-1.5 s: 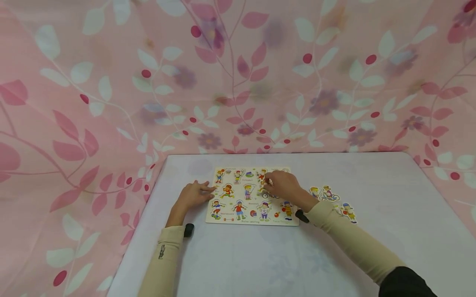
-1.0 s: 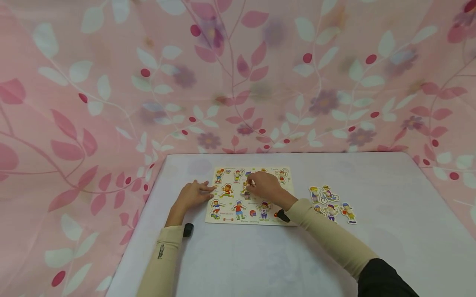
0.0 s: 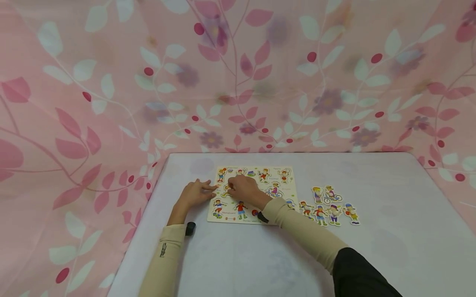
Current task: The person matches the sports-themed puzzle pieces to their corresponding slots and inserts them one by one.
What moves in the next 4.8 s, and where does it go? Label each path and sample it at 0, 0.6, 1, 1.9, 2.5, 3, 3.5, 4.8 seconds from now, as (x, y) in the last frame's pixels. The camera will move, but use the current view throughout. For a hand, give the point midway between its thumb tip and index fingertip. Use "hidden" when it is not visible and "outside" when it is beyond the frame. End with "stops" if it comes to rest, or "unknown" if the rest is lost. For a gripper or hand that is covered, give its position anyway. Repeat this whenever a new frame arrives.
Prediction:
yellow-haired child with bat puzzle piece: (318, 195) (318, 195) (318, 195) (318, 195) (318, 193) (319, 192) (318, 194) (297, 191)
right hand: (228, 191) (229, 192) (239, 192) (269, 194) (298, 195) (313, 195) (317, 196) (294, 192)

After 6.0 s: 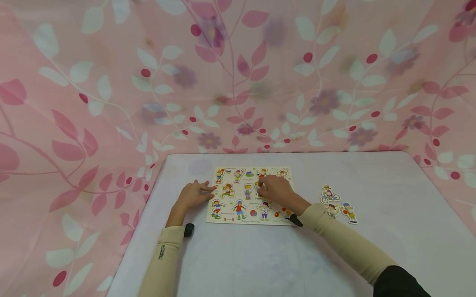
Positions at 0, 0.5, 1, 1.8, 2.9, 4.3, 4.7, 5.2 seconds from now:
yellow-haired child with bat puzzle piece: (260, 189) (250, 190) stops
right hand: (257, 191) (248, 192) (246, 193) (258, 191) (287, 194) (323, 196) stops

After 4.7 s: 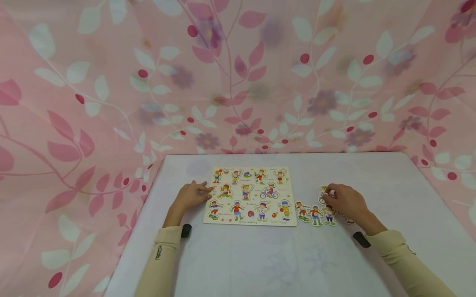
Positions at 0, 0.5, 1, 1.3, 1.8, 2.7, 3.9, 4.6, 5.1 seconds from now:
cyclist puzzle piece: (328, 196) (326, 195) (314, 192) (304, 191) (288, 190) (269, 192) stops
right hand: (325, 198) (325, 197) (312, 193) (303, 192) (287, 191) (268, 193) (279, 196) (294, 204) (299, 209)

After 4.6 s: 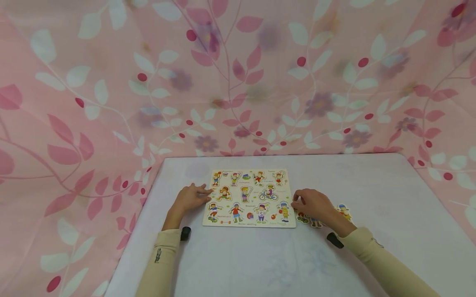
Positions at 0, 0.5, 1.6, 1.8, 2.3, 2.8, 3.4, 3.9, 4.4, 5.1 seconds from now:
skateboarder puzzle piece: (301, 214) (302, 213) (296, 208) (288, 208) (270, 210) (251, 211) (227, 211) (215, 211) stops
right hand: (292, 205) (298, 211) (294, 208) (287, 208) (268, 212) (248, 211) (224, 211) (213, 210) stops

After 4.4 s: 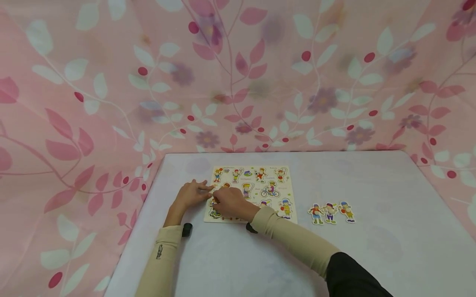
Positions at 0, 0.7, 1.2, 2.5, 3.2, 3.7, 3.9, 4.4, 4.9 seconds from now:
right hand: (214, 206) (214, 208) (225, 210) (280, 208) (302, 213) (313, 215) (315, 215) (315, 215) (308, 213)

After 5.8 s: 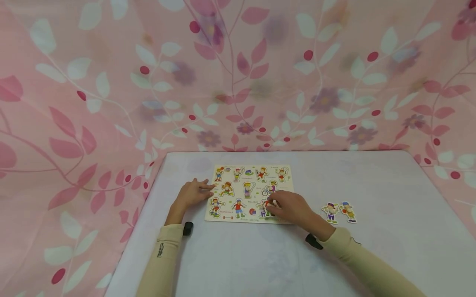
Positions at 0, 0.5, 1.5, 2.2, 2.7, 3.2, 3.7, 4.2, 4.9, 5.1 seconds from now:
red-shirted roller skater puzzle piece: (269, 209) (254, 208) (239, 209) stops
right hand: (267, 209) (250, 207) (236, 209) (237, 209) (250, 206) (267, 204) (289, 206) (308, 207) (327, 213) (329, 213)

